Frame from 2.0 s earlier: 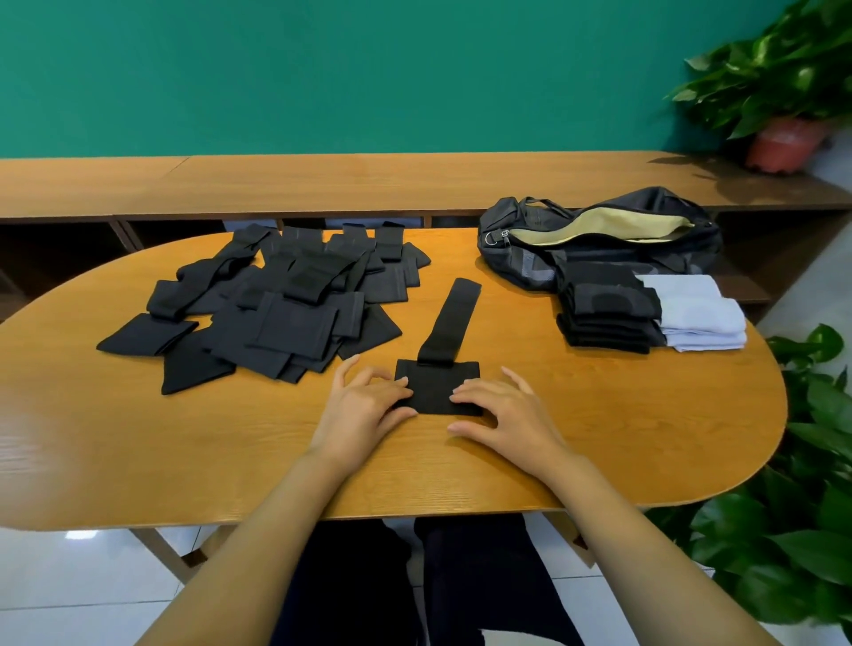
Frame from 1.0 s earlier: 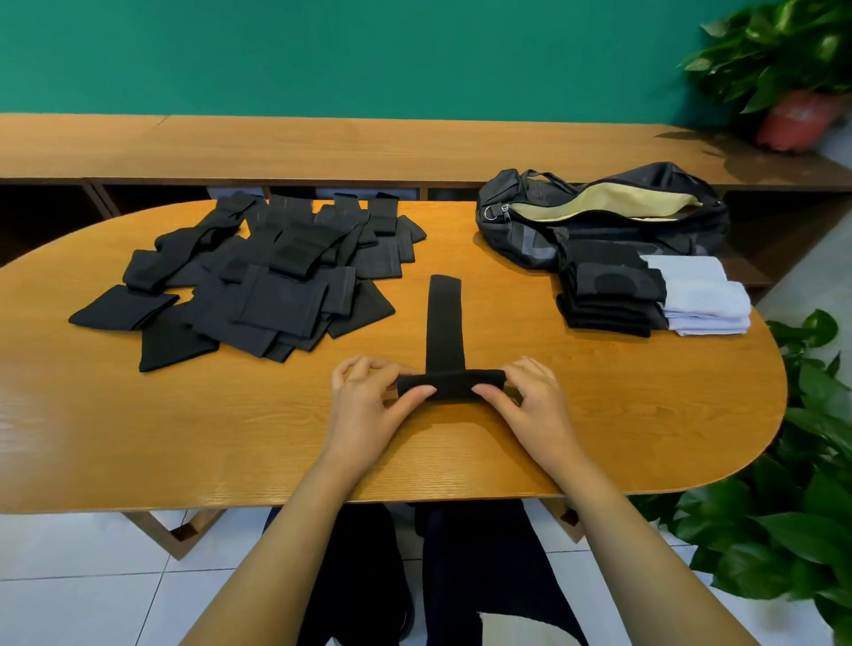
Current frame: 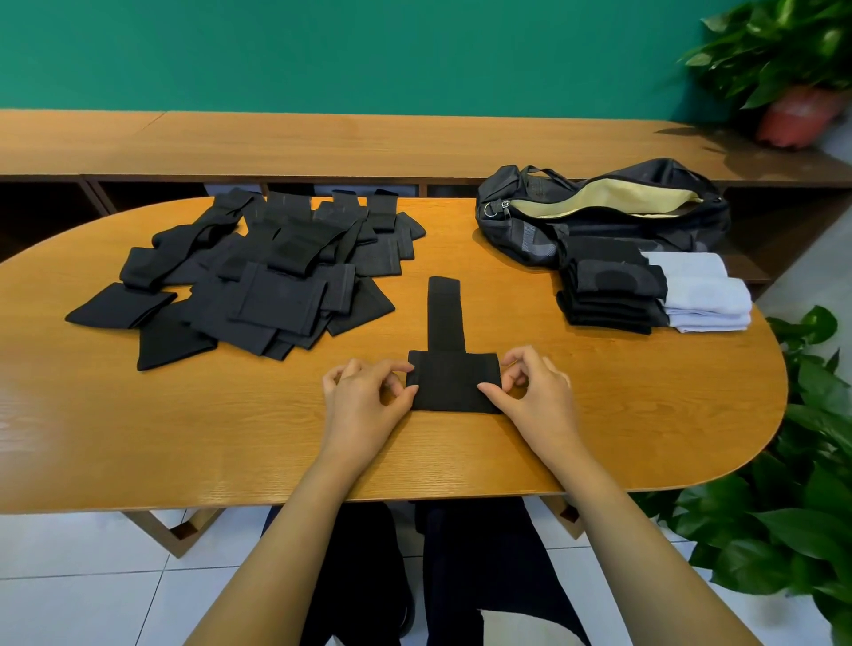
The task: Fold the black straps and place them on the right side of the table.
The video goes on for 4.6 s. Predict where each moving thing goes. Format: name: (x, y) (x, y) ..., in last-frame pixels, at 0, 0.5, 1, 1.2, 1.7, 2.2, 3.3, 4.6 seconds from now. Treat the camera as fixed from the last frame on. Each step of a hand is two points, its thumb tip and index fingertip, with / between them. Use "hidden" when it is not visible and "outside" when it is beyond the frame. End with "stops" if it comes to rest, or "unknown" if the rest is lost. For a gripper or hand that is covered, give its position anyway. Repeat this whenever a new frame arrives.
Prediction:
left hand: (413, 381)/(410, 361) (441, 402)/(436, 360) (442, 393)/(433, 362) (435, 389)/(430, 372) (417, 378)/(414, 369) (410, 372)/(391, 331) (430, 393)/(423, 356) (441, 366)/(432, 353)
right hand: (479, 383)/(500, 366) (483, 372)/(477, 357) (476, 384)/(466, 370) (480, 379)/(471, 370) (488, 374)/(483, 361) (487, 376)/(492, 364) (487, 366)/(493, 328) (460, 369)/(470, 335)

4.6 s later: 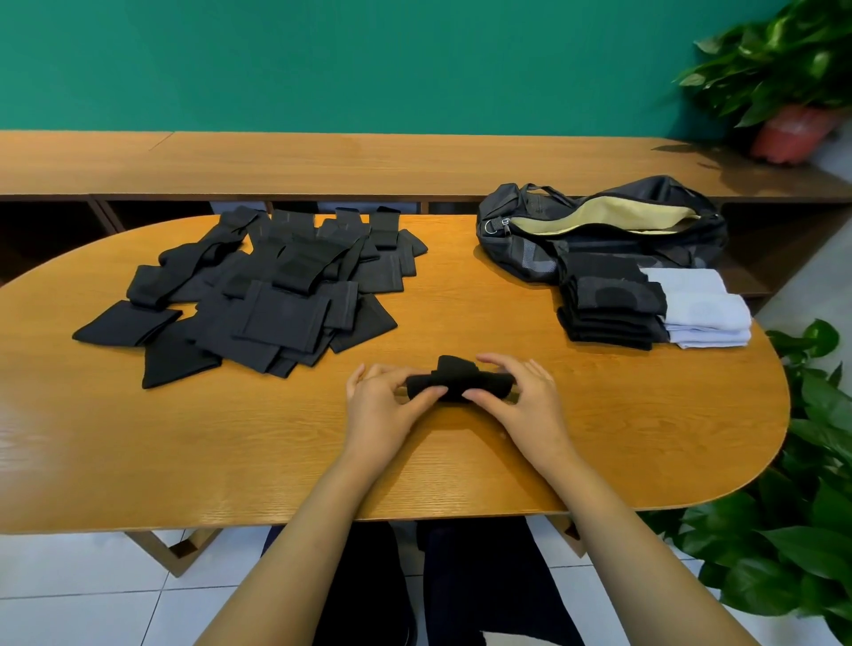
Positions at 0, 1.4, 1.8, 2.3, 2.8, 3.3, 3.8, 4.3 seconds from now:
black strap: (459, 382) (519, 297) stops
black strap: (369, 322) (369, 322) (369, 322) (364, 317) (404, 351) (397, 347) (381, 352) (394, 377)
left hand: (443, 384)/(435, 371) (381, 351)/(374, 337) (379, 353)/(376, 338) (349, 354)/(336, 331) (349, 357)/(337, 339) (370, 306)/(366, 292) (366, 301)/(365, 282) (348, 296)/(350, 278)
right hand: (462, 388)/(472, 354) (487, 318)/(511, 299) (485, 318)/(505, 296) (368, 351)/(367, 320) (421, 374)/(426, 364) (411, 337)/(406, 328) (375, 328)/(375, 307) (390, 358)/(387, 340)

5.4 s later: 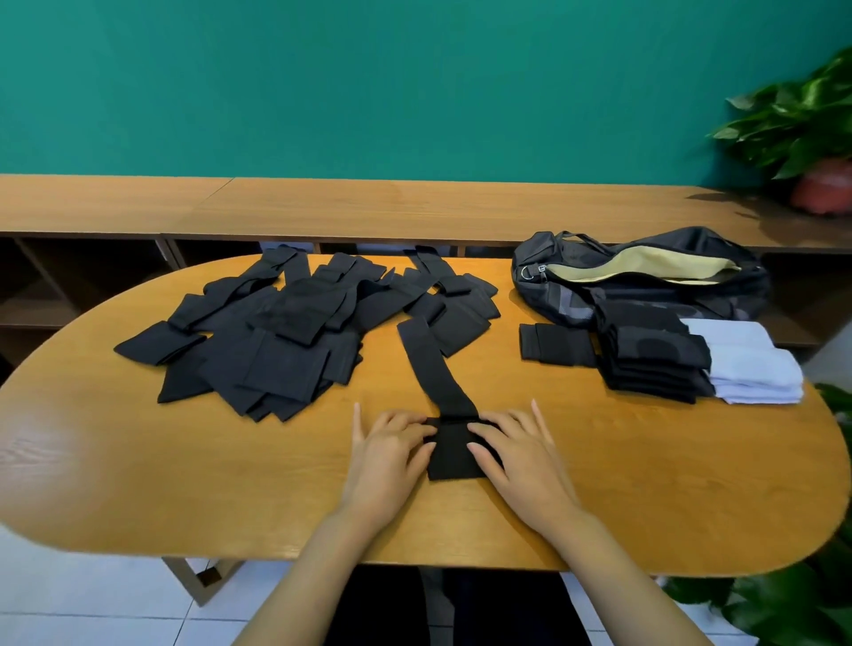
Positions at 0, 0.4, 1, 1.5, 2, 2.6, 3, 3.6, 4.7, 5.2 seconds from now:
black strap: (454, 434) (462, 460) (458, 456) (448, 432) (443, 438) (444, 441) (447, 448) (454, 446) (469, 453) (473, 455)
left hand: (434, 436)/(438, 419) (453, 497)/(446, 446) (454, 497)/(438, 443) (414, 441)/(405, 424) (419, 448)/(405, 418) (435, 463)/(434, 441) (450, 488)/(432, 444) (438, 452)/(426, 445) (426, 427)/(434, 405) (463, 455)/(455, 405)
right hand: (473, 438)/(467, 423) (480, 468)/(470, 447) (500, 462)/(488, 447) (478, 440)/(483, 427) (479, 435)/(487, 402) (456, 482)/(459, 441) (477, 459)/(467, 454) (476, 460)/(490, 456) (506, 442)/(510, 426) (500, 444)/(510, 412)

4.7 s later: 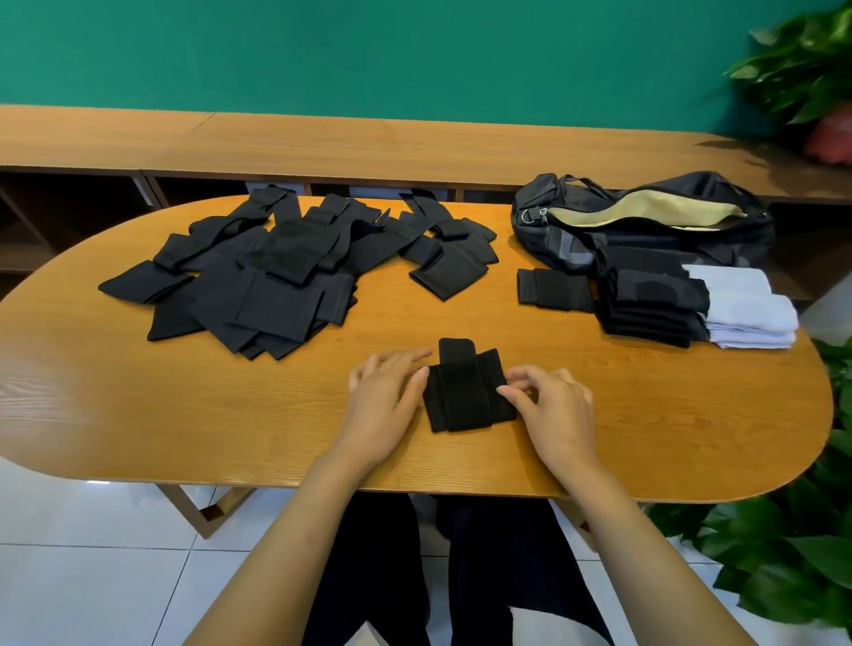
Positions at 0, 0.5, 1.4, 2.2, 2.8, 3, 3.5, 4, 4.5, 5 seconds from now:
black strap: (465, 390) (468, 391) (465, 373) (451, 346) (543, 274) (546, 286) (551, 284) (555, 290) stops
black strap: (449, 270) (449, 270) (449, 270) (449, 270) (449, 270) (449, 270) (449, 270) (448, 265) (450, 328) (454, 334)
left hand: (422, 364)/(431, 343) (459, 390)/(452, 344) (449, 373)/(440, 350) (433, 363)/(431, 339) (399, 329)/(387, 306) (399, 328)/(386, 307) (398, 329)/(390, 312) (391, 320)/(387, 312) (410, 330)/(416, 318) (403, 327)/(409, 318)
right hand: (501, 380)/(506, 365) (495, 381)/(507, 351) (475, 366)/(471, 347) (465, 369)/(467, 366) (524, 308)/(546, 285) (532, 307)/(554, 288) (525, 306)/(548, 294) (434, 306)/(446, 280) (432, 364)/(435, 348) (464, 356)/(459, 338)

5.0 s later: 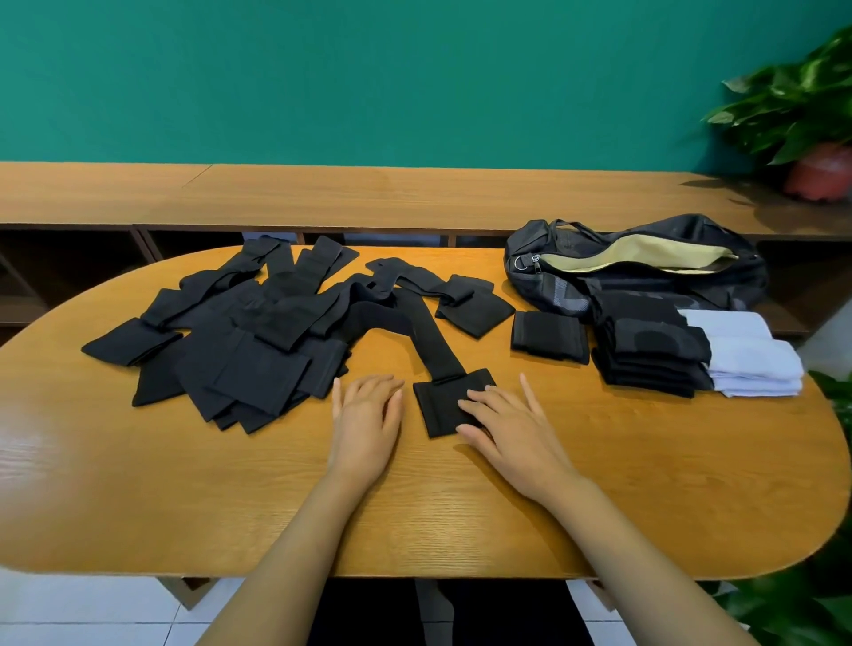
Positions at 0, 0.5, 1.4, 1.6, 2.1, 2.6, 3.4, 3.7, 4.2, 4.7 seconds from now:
black strap: (450, 393) (450, 392) (443, 420) (459, 417) (459, 417) (459, 417) (442, 438) (428, 461) (436, 472) (440, 447)
black strap: (475, 312) (475, 312) (475, 312) (475, 297) (455, 310) (464, 311) (470, 341) stops
left hand: (396, 387)/(403, 376) (389, 329)/(393, 293) (363, 312)/(363, 305) (376, 306)/(372, 292) (386, 312)/(379, 289) (390, 307)/(386, 286) (428, 482)/(425, 445) (400, 499)/(400, 497) (420, 514)/(408, 492) (393, 481)/(385, 471)
right hand: (461, 420)/(455, 395) (437, 340)/(436, 319) (420, 361)/(426, 341) (431, 323)/(439, 297) (428, 324)/(444, 303) (435, 325)/(448, 300) (472, 480)/(451, 459) (448, 532)/(438, 489) (466, 490)/(461, 480) (473, 470)/(483, 472)

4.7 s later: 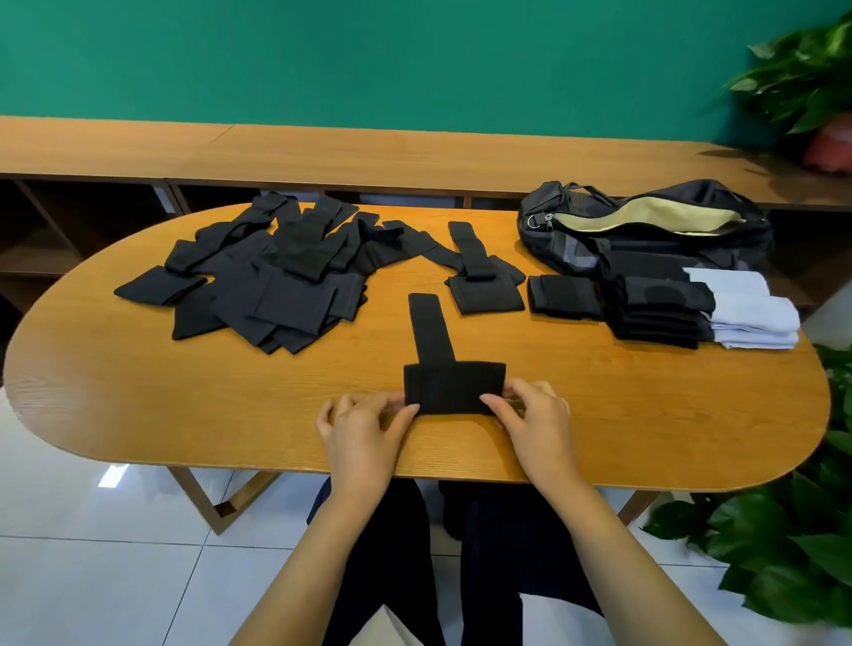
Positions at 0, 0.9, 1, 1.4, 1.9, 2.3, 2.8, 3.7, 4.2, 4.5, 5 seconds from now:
black strap: (453, 382) (443, 386) (442, 387) (444, 389) (448, 399) (448, 389) (448, 386) (449, 405) (450, 397) stops
left hand: (412, 400)/(405, 393) (433, 421)/(424, 379) (431, 417)/(425, 389) (432, 401)/(427, 402) (440, 404)/(427, 399) (430, 390)/(422, 391) (418, 383)/(395, 364) (438, 389)/(438, 355) (454, 420)/(451, 383) (449, 412)/(445, 386) (438, 401)/(433, 387)
right hand: (483, 393)/(491, 397) (463, 403)/(458, 381) (459, 408)/(457, 385) (453, 410)/(453, 398) (456, 399)/(456, 387) (474, 395)/(479, 395) (476, 385)/(489, 381) (472, 400)/(460, 371) (461, 412)/(458, 371) (463, 410)/(455, 389) (471, 400)/(469, 384)

